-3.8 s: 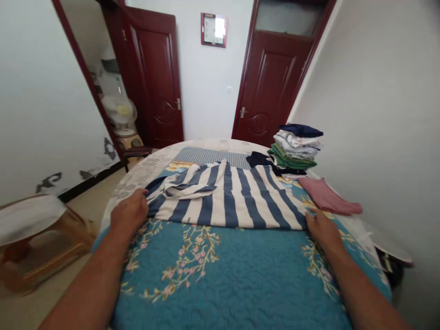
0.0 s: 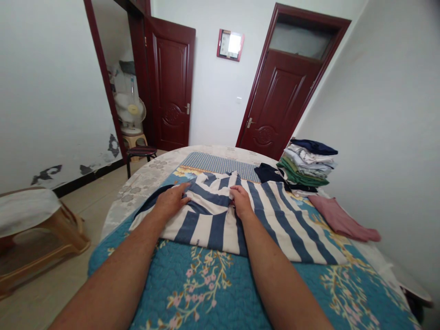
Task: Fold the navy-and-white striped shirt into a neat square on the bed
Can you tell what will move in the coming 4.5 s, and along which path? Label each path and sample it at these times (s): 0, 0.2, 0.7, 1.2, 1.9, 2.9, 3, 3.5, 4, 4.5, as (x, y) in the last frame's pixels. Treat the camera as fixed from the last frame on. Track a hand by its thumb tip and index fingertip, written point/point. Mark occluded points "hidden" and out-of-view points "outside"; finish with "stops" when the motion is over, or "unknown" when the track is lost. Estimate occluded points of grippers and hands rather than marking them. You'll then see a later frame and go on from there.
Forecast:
left hand: (189, 198)/(191, 185) (187, 193)/(192, 186) (187, 193)/(195, 185) (199, 190)/(198, 181) (204, 176)/(206, 171) (181, 209)/(186, 210) (180, 200)/(179, 198) (182, 201)/(184, 202) (184, 202)/(183, 198) (179, 207)/(181, 191)
right hand: (231, 191)/(230, 188) (228, 191)/(228, 188) (229, 194)/(226, 186) (227, 194)/(225, 189) (229, 195)/(227, 187) (238, 225)/(232, 222) (242, 216)/(235, 212) (231, 205)/(228, 204) (236, 200)/(236, 200) (230, 205)/(229, 199)

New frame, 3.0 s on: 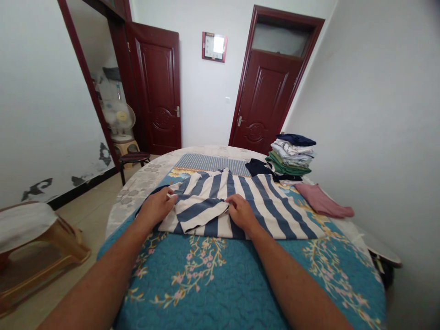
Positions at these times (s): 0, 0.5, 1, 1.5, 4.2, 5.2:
right hand: (232, 206)/(226, 203) (224, 199)/(221, 198) (227, 194)/(228, 193) (222, 197)/(221, 193) (217, 215)/(224, 201) unknown

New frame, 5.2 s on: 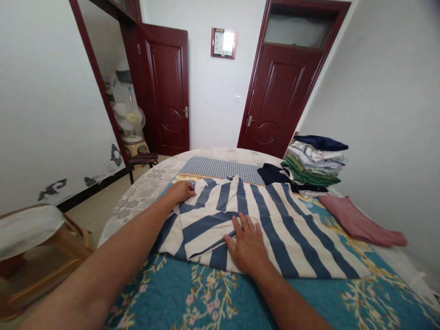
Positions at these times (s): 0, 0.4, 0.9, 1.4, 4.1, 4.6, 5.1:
navy-and-white striped shirt: (237, 214) (238, 214) (239, 214) (239, 214) (239, 226) stops
left hand: (194, 194)/(192, 191) (191, 193)/(192, 191) (185, 194)/(194, 194) (192, 195)/(190, 191) (194, 176)/(193, 179) (213, 181)/(209, 178) (209, 173)/(207, 173)

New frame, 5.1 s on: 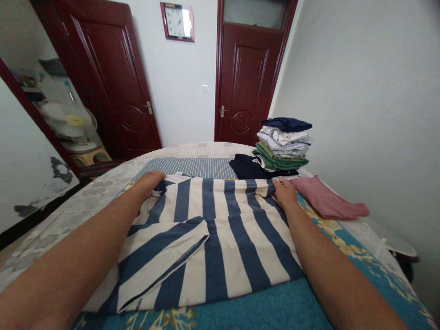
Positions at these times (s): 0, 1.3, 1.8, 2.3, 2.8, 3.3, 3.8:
navy-and-white striped shirt: (209, 230) (210, 232) (211, 233) (210, 227) (211, 230) (212, 248) (210, 245)
left hand: (167, 178)/(165, 178) (177, 173)/(175, 176) (171, 199)/(171, 185) (168, 168)/(163, 167) (167, 177)/(161, 174) (145, 258)/(141, 255) (172, 262)/(172, 259)

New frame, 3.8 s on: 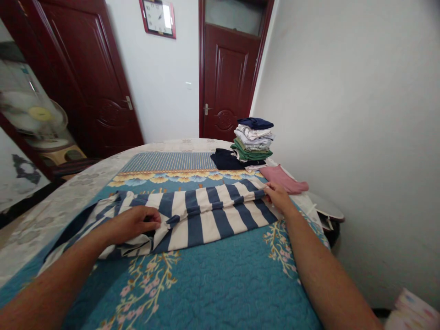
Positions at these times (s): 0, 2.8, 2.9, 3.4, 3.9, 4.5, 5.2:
navy-and-white striped shirt: (190, 214) (186, 214) (185, 215) (188, 215) (185, 216) (176, 221) (176, 219)
right hand: (264, 191)/(262, 191) (206, 196)/(201, 191) (194, 203)/(188, 197) (220, 196)/(224, 186) (247, 190)/(249, 186) (174, 224)/(167, 222) (182, 228)/(173, 221)

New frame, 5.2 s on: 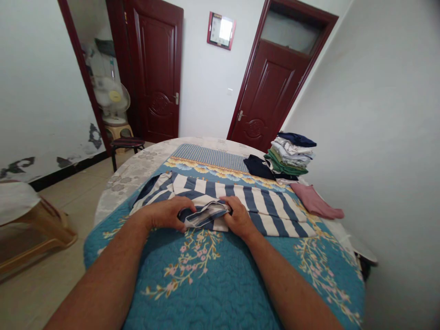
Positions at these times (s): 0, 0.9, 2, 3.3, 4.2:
navy-and-white striped shirt: (223, 204) (221, 204) (223, 205) (220, 205) (214, 206)
left hand: (182, 230)/(196, 214) (200, 190)/(197, 174) (182, 183)/(184, 177) (170, 175)/(173, 173) (205, 198)/(202, 188)
right hand: (226, 212)/(221, 205) (224, 195)/(221, 194) (233, 193)/(232, 188) (225, 200)/(224, 194) (212, 213)/(210, 198)

